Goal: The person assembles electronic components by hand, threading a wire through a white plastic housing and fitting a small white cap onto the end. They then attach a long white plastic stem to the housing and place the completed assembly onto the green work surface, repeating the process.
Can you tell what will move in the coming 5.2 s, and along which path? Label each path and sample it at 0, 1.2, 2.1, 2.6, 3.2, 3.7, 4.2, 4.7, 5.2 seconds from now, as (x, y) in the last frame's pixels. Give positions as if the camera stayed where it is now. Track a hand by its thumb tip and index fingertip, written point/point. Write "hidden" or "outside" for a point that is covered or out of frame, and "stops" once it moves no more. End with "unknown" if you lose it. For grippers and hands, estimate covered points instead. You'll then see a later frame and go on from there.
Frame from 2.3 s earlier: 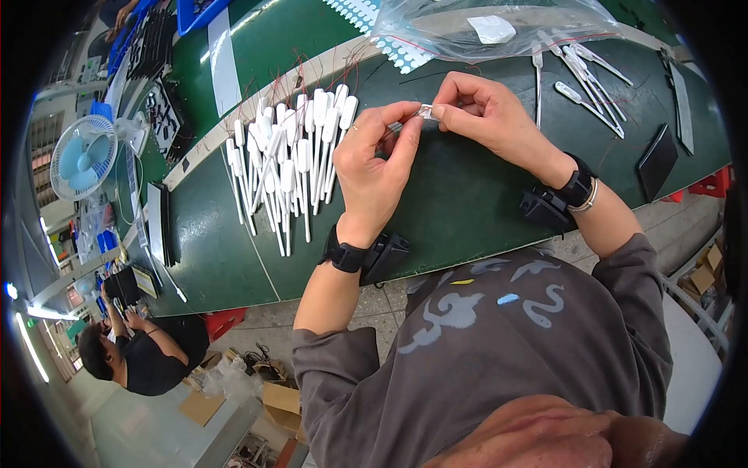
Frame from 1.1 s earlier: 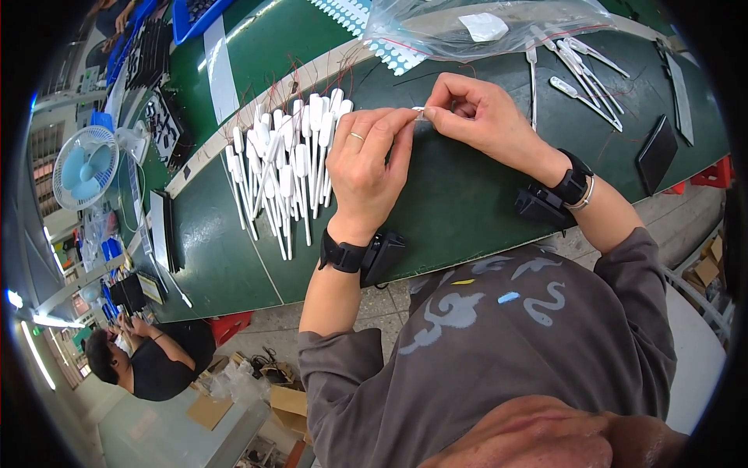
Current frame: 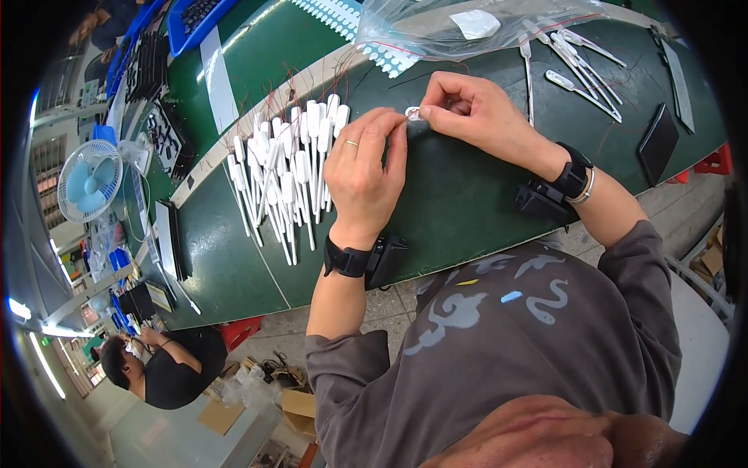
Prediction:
white plastic stem housing with red wire: (417, 113) (442, 112) (444, 118) (443, 118) (446, 123) (443, 125) (427, 136) (469, 138) (468, 147)
left hand: (396, 127)/(395, 119) (398, 135)/(406, 119) (400, 131)/(399, 125) (399, 136)/(399, 130) (409, 136)/(406, 131) (415, 139)/(411, 135) (413, 135)/(412, 140) (414, 133)/(414, 140) (420, 139)/(417, 145)
right hand: (424, 115)/(435, 116) (424, 117)/(435, 116) (429, 123)/(439, 119) (426, 126)/(433, 120) (431, 135)/(438, 128) (430, 138)/(437, 131) (427, 144)/(431, 143) (458, 101)/(454, 113) (441, 134)/(439, 152)

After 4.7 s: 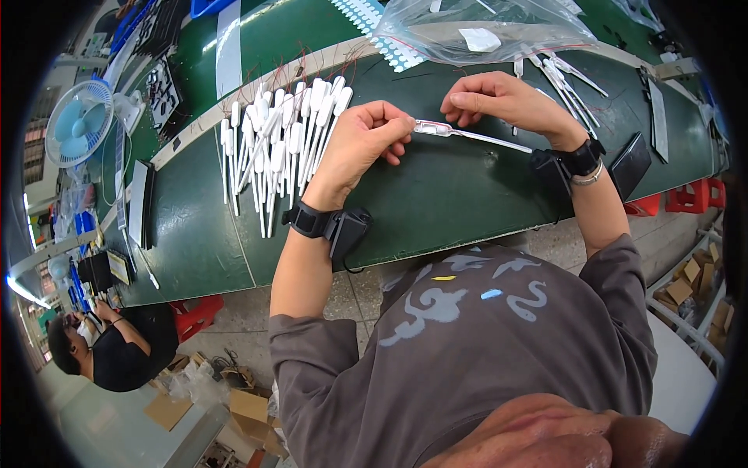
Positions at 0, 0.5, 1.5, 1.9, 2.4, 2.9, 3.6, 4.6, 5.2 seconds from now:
white plastic stem housing with red wire: (459, 133) (458, 141) (463, 188) (462, 195) (459, 197) (459, 195) (459, 200) (472, 173) (513, 168)
left hand: (411, 121)/(409, 129) (415, 128)/(410, 134) (430, 158)/(426, 166) (429, 163)/(425, 170) (429, 160)/(424, 168) (429, 158)/(423, 166) (429, 169)/(423, 174) (460, 112)/(449, 118) (489, 62)/(486, 70)
right hand: (455, 99)/(448, 111) (436, 125)/(430, 143) (446, 170)/(440, 187) (446, 177)/(442, 194) (446, 174)/(440, 190) (446, 174)/(440, 188) (450, 187)/(448, 193) (471, 123)/(444, 138) (506, 119)/(483, 137)

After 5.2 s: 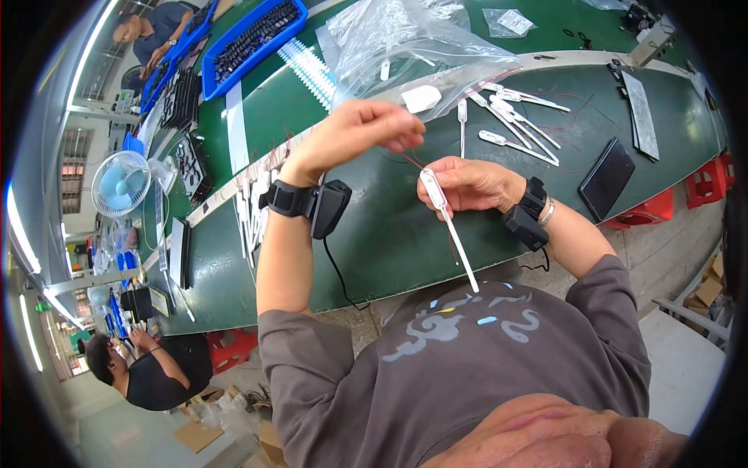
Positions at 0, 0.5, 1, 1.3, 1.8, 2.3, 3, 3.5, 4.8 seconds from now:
white plastic stem housing with red wire: (446, 216) (457, 201) (456, 196) (454, 190) (437, 180) (410, 180) stops
white plastic stem cover: hidden hidden hidden (309, 74) (357, 158) (389, 183) (401, 185) (401, 187) (410, 173)
left hand: (409, 128)/(416, 132) (376, 71)/(378, 69) (381, 65)/(381, 60) (314, 79)/(314, 76) (364, 168)/(357, 150) (394, 189)/(385, 168) (407, 192)/(399, 172) (406, 195)/(400, 177) (405, 186)/(402, 169)
right hand: (432, 175)/(416, 194) (445, 161)/(437, 181) (449, 152)/(437, 167) (450, 148)/(430, 163) (446, 140)/(428, 150) (428, 163)/(412, 157) (422, 174)/(409, 164) (420, 182)/(408, 170) (421, 173)/(413, 169)

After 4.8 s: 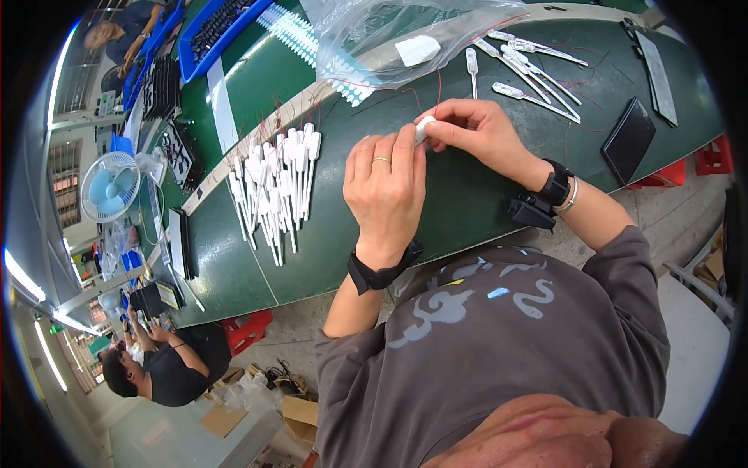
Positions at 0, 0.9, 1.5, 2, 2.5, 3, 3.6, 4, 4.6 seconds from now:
white plastic stem housing with red wire: (420, 137) (416, 151) (418, 139) (399, 120) (398, 123) (398, 128) (404, 122) (402, 122) (402, 130)
white plastic stem cover: (418, 132) (421, 142) (418, 135) (399, 117) (398, 120) (397, 124) (404, 120) (403, 120) (402, 127)
left hand: (413, 146)/(410, 128) (428, 152)/(417, 141) (392, 119)/(384, 114) (395, 124)/(399, 121) (407, 132)/(409, 128) (410, 135)/(410, 128) (416, 132)/(416, 127) (415, 134)/(417, 130) (417, 140)/(417, 129)
right hand: (431, 131)/(421, 127) (441, 135)/(427, 121) (434, 145)/(418, 125) (430, 140)/(420, 133) (429, 145)/(423, 135) stops

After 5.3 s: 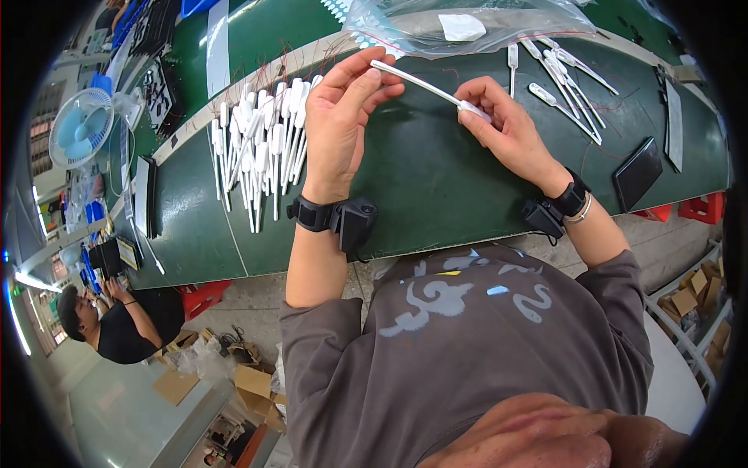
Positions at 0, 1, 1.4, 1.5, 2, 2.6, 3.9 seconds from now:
white plastic stem housing with red wire: (439, 95) (443, 99) (436, 117) (438, 114) (441, 93) (444, 95) (437, 109)
white plastic stem cover: (439, 92) (443, 95) (437, 111) (437, 109) (442, 89) (444, 92) (437, 104)
left hand: (372, 65)/(381, 51) (390, 84)/(394, 76) (411, 113)/(426, 102) (406, 110)/(417, 102) (394, 80)/(390, 61) (392, 79)/(365, 47) (386, 82)/(376, 58)
right hand: (461, 116)/(458, 103) (469, 105)/(467, 100) (463, 114)/(463, 110) (462, 113)/(463, 109) (468, 102)/(469, 97) (471, 100)/(459, 103) (467, 120)/(454, 127)

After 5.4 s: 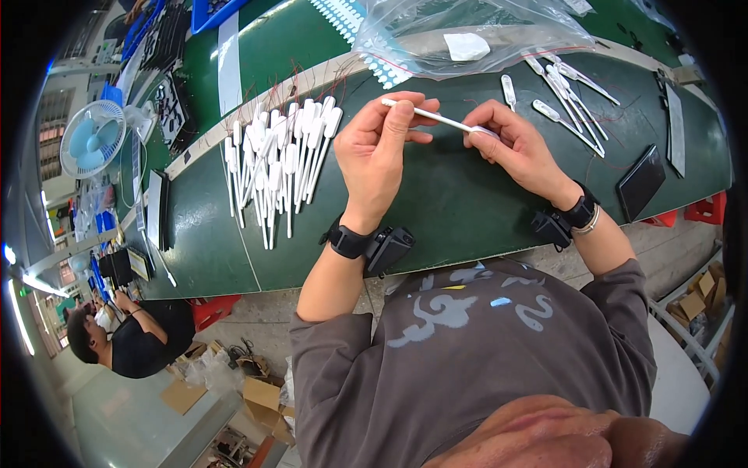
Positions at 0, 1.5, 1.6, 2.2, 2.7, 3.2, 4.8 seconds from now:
white plastic stem housing with red wire: (449, 123) (443, 118) (442, 119) (435, 125) (443, 116) (447, 117) (443, 109)
left hand: (407, 104)/(416, 91) (449, 130)/(453, 114) (449, 132)/(452, 115) (453, 142)/(451, 121) (452, 131)/(453, 114) (456, 130)/(461, 120) (454, 134)/(453, 128)
right hand: (473, 138)/(466, 130) (472, 126)/(457, 152) (470, 126)/(457, 152) (470, 136)/(459, 158) (473, 128)/(459, 155) (479, 126)/(475, 155) (464, 143)/(454, 134)

